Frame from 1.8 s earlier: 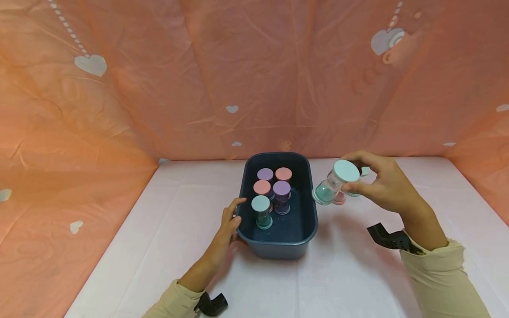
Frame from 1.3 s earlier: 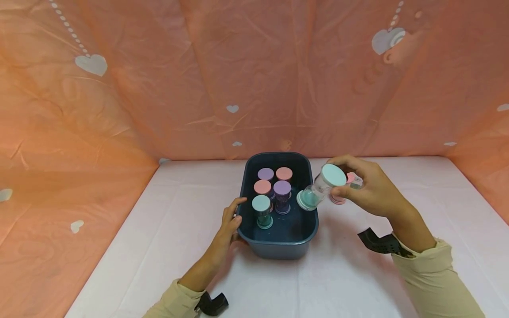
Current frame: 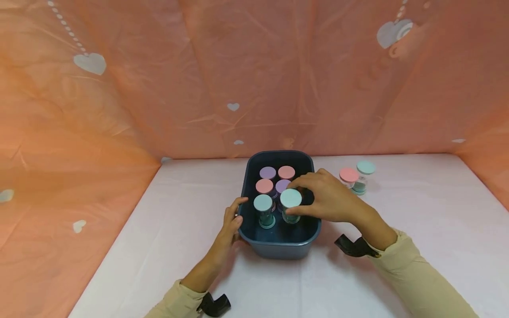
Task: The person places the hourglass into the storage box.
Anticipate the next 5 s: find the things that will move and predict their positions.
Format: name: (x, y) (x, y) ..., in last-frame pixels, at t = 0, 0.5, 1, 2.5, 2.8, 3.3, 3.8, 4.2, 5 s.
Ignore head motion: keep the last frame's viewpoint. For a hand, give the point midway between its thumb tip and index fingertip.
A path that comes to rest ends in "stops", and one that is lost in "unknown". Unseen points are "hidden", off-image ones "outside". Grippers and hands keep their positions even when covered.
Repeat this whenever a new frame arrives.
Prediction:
teal hourglass: (291, 207) (281, 211) (283, 213) stops
pink hourglass: (347, 183) (347, 183) (347, 183) (344, 186) (346, 186) (344, 189) (345, 196) stops
right hand: (284, 205) (276, 211) (278, 211) (334, 172) (340, 178) (341, 182) (341, 190) (342, 194) (341, 190)

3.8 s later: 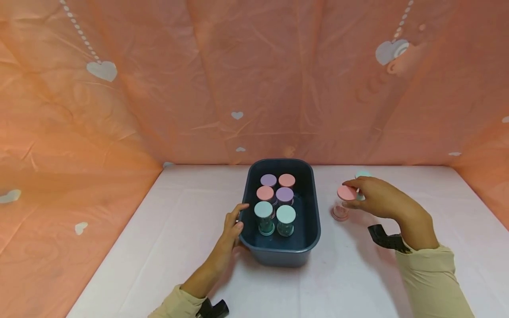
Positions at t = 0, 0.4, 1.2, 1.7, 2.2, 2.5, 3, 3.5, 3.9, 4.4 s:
pink hourglass: (343, 203) (344, 205) (342, 203) (340, 193) (341, 191) (343, 190) (344, 188) (339, 188) (335, 186) (317, 193)
right hand: (340, 198) (341, 202) (340, 198) (339, 185) (341, 185) (342, 181) (344, 179) (342, 179) (338, 180) (319, 188)

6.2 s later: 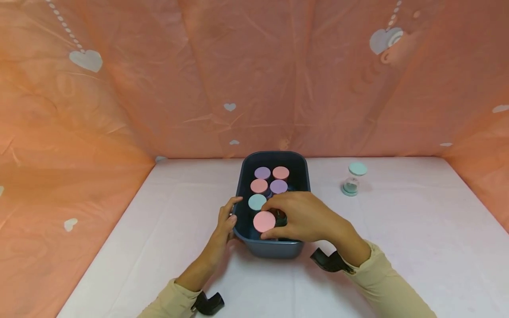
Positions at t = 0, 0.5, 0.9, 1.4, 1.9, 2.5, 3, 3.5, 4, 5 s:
right hand: (259, 228) (264, 219) (266, 215) (310, 176) (336, 165) (349, 169) (347, 170) (349, 169) (349, 173) (346, 175)

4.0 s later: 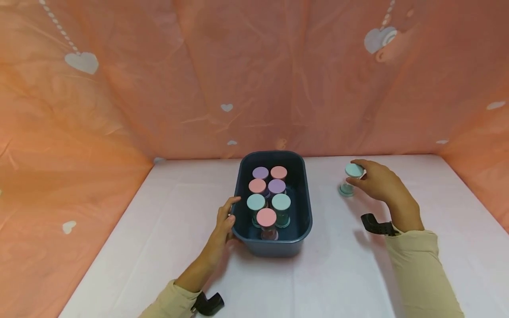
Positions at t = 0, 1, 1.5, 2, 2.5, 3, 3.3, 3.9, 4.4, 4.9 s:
teal hourglass: (350, 180) (348, 182) (346, 180) (345, 172) (345, 172) stops
right hand: (346, 171) (343, 174) (342, 172) (342, 165) (341, 164) (341, 164) (340, 164) (341, 161) stops

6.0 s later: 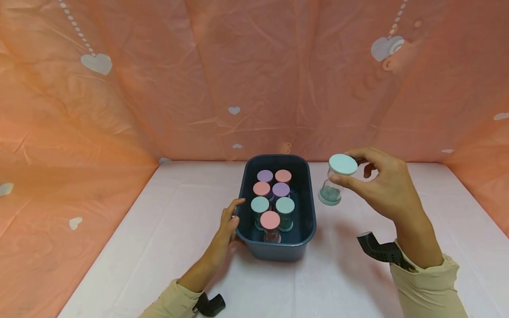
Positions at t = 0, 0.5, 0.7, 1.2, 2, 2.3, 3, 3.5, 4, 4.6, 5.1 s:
teal hourglass: (336, 180) (329, 185) (325, 187) (312, 195) (301, 203) (297, 207) (297, 215) (294, 222) (293, 226) stops
right hand: (333, 171) (325, 175) (322, 178) (307, 188) (294, 197) (289, 201) (291, 212) (290, 217) (290, 222) stops

